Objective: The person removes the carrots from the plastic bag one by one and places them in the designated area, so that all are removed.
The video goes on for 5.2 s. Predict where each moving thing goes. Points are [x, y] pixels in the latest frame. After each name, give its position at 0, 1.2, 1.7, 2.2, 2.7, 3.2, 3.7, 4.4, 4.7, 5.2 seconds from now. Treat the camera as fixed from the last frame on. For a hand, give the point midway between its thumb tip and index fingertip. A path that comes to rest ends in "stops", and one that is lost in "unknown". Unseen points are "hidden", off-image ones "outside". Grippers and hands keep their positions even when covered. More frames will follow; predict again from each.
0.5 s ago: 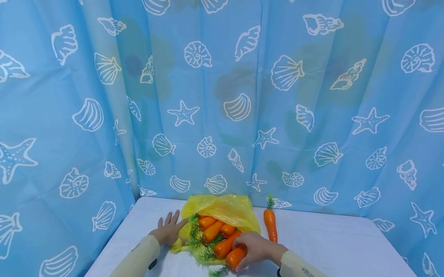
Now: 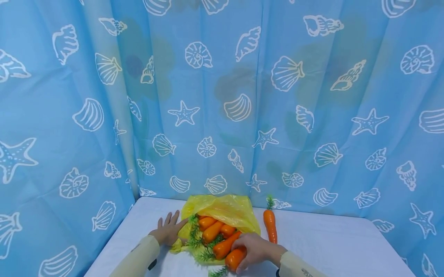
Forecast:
orange toy carrot with green leaves: [238, 256] [235, 259] [235, 261] [234, 261] [233, 260] [230, 258] [226, 256] [226, 248] [228, 243] [231, 240]
right hand: [236, 255] [231, 258] [233, 259] [232, 260] [231, 259] [229, 257] [224, 255] [219, 241] [221, 232] [224, 226]

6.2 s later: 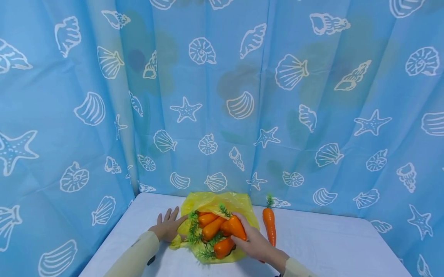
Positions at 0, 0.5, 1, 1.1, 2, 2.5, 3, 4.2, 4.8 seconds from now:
orange toy carrot with green leaves: [241, 232] [249, 226] [258, 221] [261, 221] [274, 223] [282, 220] [285, 222] stops
right hand: [233, 220] [242, 214] [252, 208] [254, 209] [270, 209] [278, 209] [281, 211] [284, 213] [283, 215]

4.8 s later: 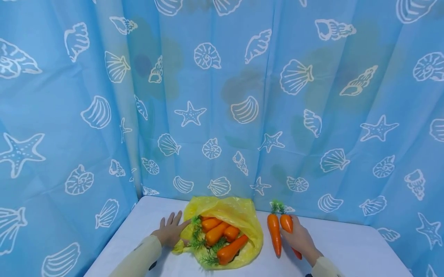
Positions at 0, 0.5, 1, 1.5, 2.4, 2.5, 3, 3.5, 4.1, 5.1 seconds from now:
orange toy carrot with green leaves: [290, 230] [293, 231] [293, 231] [293, 233] [293, 234] [293, 234] [295, 233] [293, 235] [294, 235] [297, 236]
right hand: [288, 221] [292, 222] [294, 225] [294, 226] [292, 227] [292, 227] [294, 225] [291, 225] [293, 225] [297, 226]

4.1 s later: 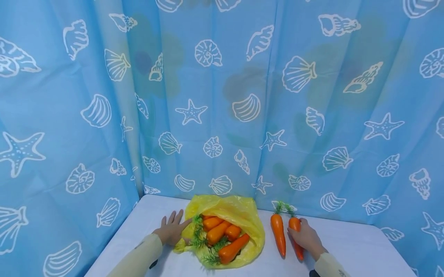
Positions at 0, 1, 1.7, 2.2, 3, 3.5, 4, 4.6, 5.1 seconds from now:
right hand: [295, 224] [299, 226] [296, 223] [295, 223] [296, 221] [300, 217] [297, 215] [285, 210] [278, 212]

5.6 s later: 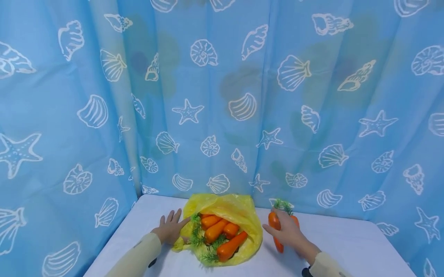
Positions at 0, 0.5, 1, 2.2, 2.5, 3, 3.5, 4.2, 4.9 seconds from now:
right hand: [268, 214] [260, 216] [257, 220] [246, 224] [245, 224] [240, 226] [236, 233] [231, 242] [228, 239]

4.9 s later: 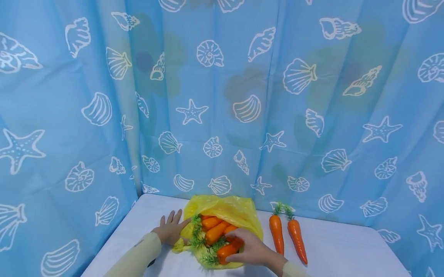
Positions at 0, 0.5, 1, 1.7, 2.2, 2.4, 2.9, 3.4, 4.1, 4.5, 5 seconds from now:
orange toy carrot with green leaves: [230, 249] [230, 249] [233, 255] [232, 262] [229, 264] [228, 265] [229, 253] [233, 250] [242, 245] [252, 241] [261, 238]
right hand: [229, 241] [223, 246] [228, 255] [225, 263] [221, 264] [219, 265] [220, 249] [225, 243] [235, 236] [244, 233] [252, 230]

